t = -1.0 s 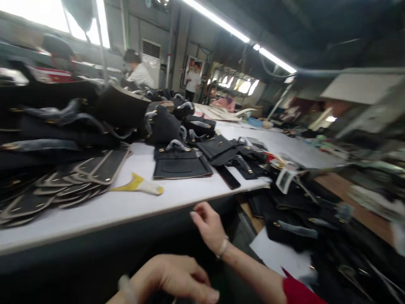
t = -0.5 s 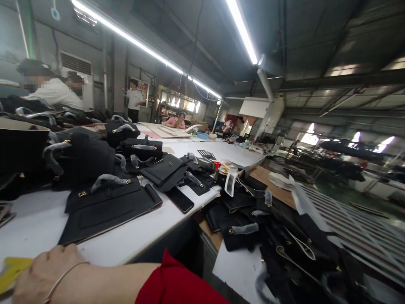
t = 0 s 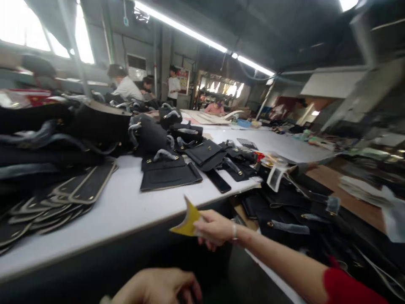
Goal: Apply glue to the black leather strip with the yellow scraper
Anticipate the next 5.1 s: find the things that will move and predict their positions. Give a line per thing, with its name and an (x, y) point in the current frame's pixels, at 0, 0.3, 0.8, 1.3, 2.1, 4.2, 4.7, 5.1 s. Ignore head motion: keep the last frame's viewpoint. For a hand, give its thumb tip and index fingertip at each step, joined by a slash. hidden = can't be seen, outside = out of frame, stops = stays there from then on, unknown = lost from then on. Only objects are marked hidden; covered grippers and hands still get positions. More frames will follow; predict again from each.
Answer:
yellow scraper: (190, 222) outside outside outside outside hidden hidden (194, 256)
right hand: (195, 229)/(192, 231) outside outside outside outside unknown

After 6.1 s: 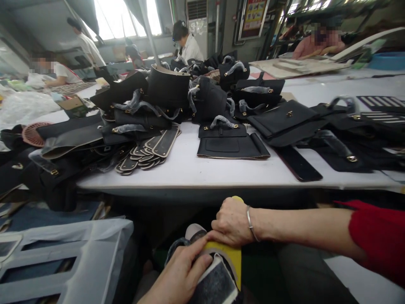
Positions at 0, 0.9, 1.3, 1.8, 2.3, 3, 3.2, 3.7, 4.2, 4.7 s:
yellow scraper: (230, 253) (236, 268) (239, 286) (237, 266) (197, 287) outside outside outside outside outside
black leather bag with pale-edged base strip: (212, 285) (213, 298) outside outside outside outside outside outside outside outside
left hand: (210, 256)/(214, 238) (213, 262)/(218, 261) (214, 259)/(217, 280) (214, 264)/(217, 259) outside outside outside outside outside outside
right hand: (207, 237)/(222, 232) (212, 243)/(228, 247) (220, 255)/(239, 265) (226, 238)/(237, 254) unknown

